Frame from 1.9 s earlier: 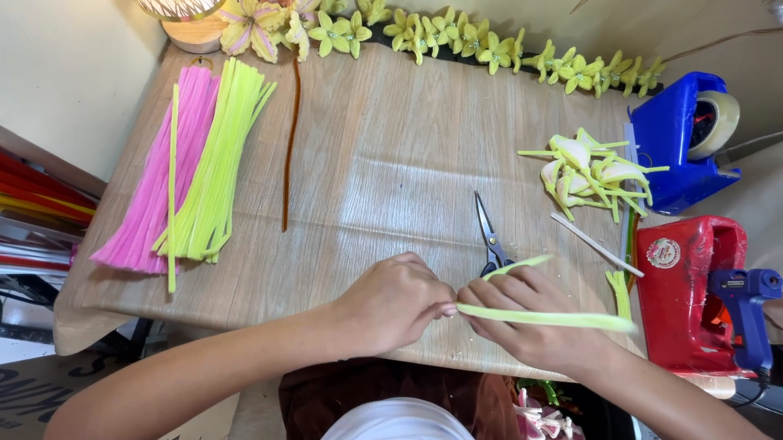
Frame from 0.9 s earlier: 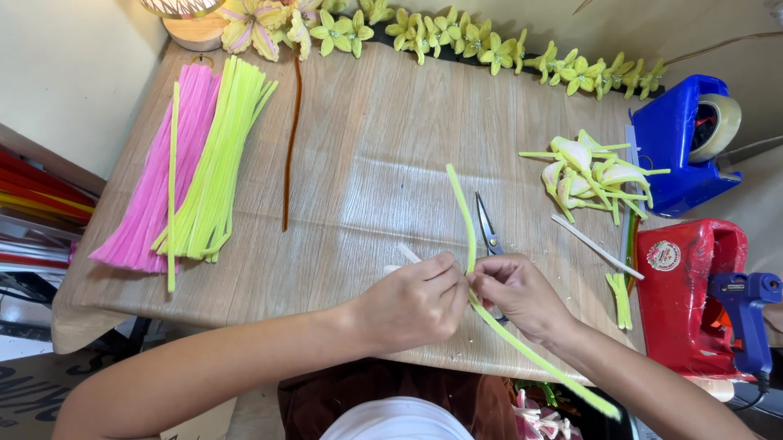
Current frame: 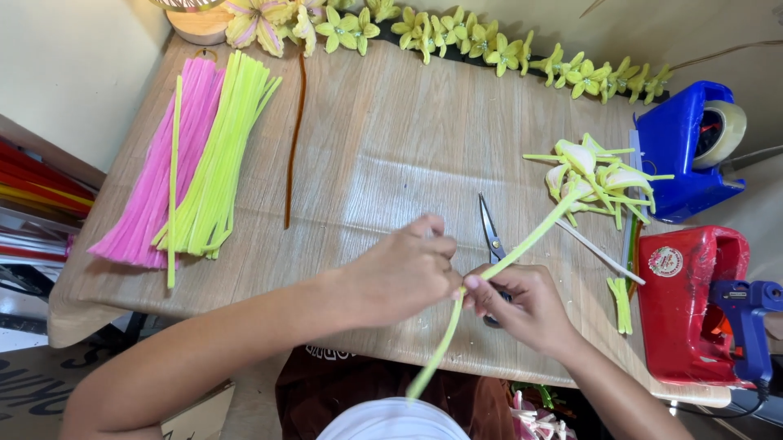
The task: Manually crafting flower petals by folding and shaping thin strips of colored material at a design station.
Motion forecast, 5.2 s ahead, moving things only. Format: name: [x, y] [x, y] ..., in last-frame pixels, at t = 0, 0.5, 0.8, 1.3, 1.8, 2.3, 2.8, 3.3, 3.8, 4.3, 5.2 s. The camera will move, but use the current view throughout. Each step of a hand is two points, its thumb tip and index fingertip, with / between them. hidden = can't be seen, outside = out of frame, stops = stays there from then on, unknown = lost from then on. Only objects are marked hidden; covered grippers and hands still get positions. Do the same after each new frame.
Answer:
lime green and white pipe-cleaner petal: [464, 287] [474, 255] [467, 258] [457, 290] [425, 281] [413, 255] [427, 261] [419, 249] [404, 255] [451, 281] [432, 279]
left hand: [457, 286]/[440, 287] [456, 260]/[466, 257] [471, 262]/[480, 252] [464, 294]/[472, 305] [434, 280]/[431, 279] [413, 252]/[413, 247] [429, 258]/[429, 253] [422, 247]/[421, 242] [405, 258]/[403, 257] [440, 291]/[430, 296] [426, 286]/[404, 287]
right hand: [470, 285]/[470, 310] [490, 262]/[465, 268] [473, 267]/[452, 278] [470, 261]/[466, 259] [488, 221]/[463, 240] [461, 276]/[462, 272] [472, 264]/[466, 265] [449, 277]/[451, 272] [518, 255]/[516, 248] [438, 313]/[434, 340] [438, 297]/[447, 319]

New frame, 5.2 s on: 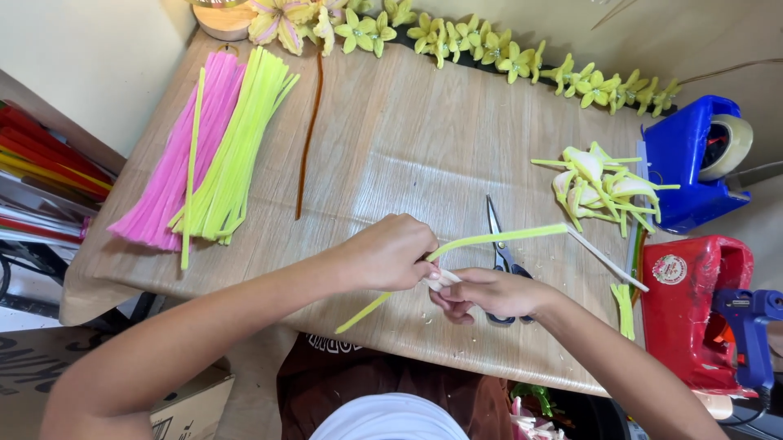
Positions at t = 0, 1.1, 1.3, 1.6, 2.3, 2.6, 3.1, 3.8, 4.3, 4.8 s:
lime green and white pipe-cleaner petal: [438, 271] [473, 267] [473, 271] [452, 234] [434, 220] [429, 224] [432, 220] [437, 213] stops
left hand: [432, 278]/[410, 278] [442, 267]/[459, 246] [444, 272]/[461, 252] [422, 243]/[427, 213] [424, 229]/[426, 224] [425, 229]/[426, 224] [423, 225]/[426, 216] [421, 234]/[423, 222] [418, 234]/[421, 221] [428, 234]/[435, 222]
right hand: [442, 290]/[450, 311] [503, 268]/[501, 304] [499, 275]/[498, 307] [472, 235]/[453, 245] [438, 202]/[435, 187] [424, 239]/[422, 204] [434, 234]/[428, 199] [458, 219]/[452, 217] [460, 217]/[457, 209] [460, 218]/[457, 217]

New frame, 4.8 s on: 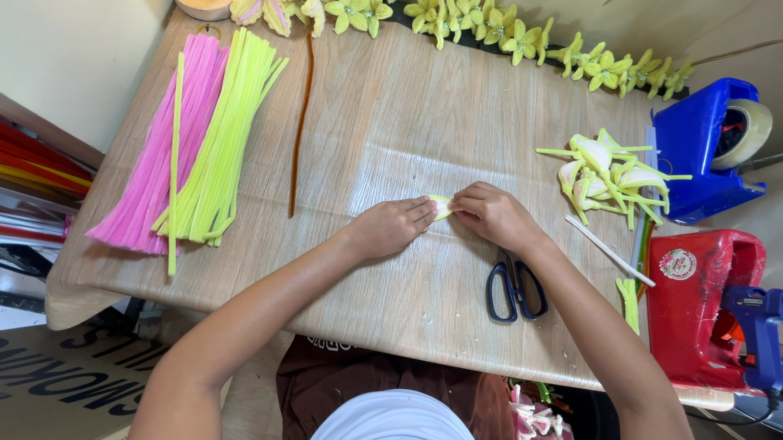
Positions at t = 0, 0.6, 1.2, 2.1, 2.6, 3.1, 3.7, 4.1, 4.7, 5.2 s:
lime green and white pipe-cleaner petal: [439, 208] [438, 208] [425, 230] [466, 255] [454, 216] [477, 256] [472, 254] [496, 249] [486, 251] [474, 245]
left hand: [426, 229]/[433, 216] [427, 234]/[432, 217] [446, 224]/[446, 220] [457, 257]/[458, 265] [441, 217]/[442, 225] [468, 255]/[461, 261] [480, 252]/[489, 260] [491, 251]/[482, 254] [487, 249]/[483, 263] [470, 237]/[465, 241]
right hand: [460, 212]/[456, 211] [457, 210]/[455, 205] [452, 230]/[457, 220] [471, 236]/[472, 243] [456, 226]/[454, 229] [478, 263]/[476, 268] [497, 252]/[493, 244] [502, 245]/[501, 239] [505, 249]/[501, 247] [478, 245]/[479, 244]

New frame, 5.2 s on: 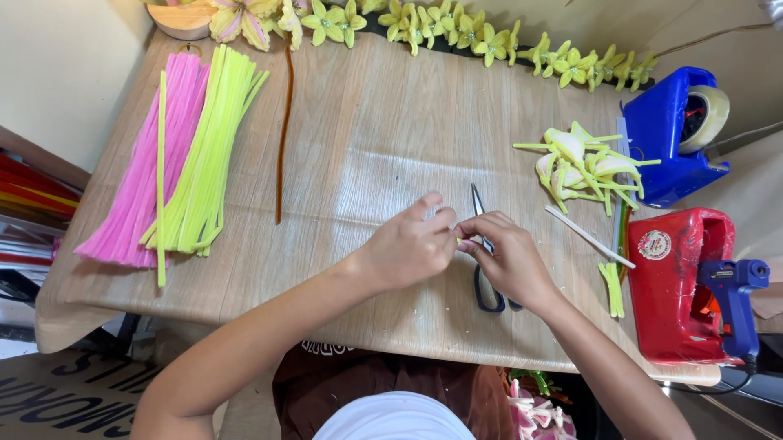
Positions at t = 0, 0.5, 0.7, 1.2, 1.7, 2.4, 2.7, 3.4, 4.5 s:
lime green and white pipe-cleaner petal: [456, 240] [452, 189] [447, 193] [463, 226] [468, 218] [461, 236] [455, 238] [446, 218] [444, 212]
left hand: [451, 232]/[447, 236] [460, 203]/[433, 152] [463, 201]/[463, 205] [473, 245]/[476, 258] [456, 232]/[462, 243] [442, 258]/[451, 281] [442, 261]/[450, 281] [432, 238]/[442, 251] [452, 216]/[465, 222]
right hand: [459, 239]/[461, 238] [471, 212]/[465, 210] [448, 230]/[444, 217] [464, 213]/[461, 211] [448, 218]/[447, 216] [487, 220]/[480, 216] [479, 219]/[474, 219] [423, 227]/[419, 224] [446, 236]/[444, 231]

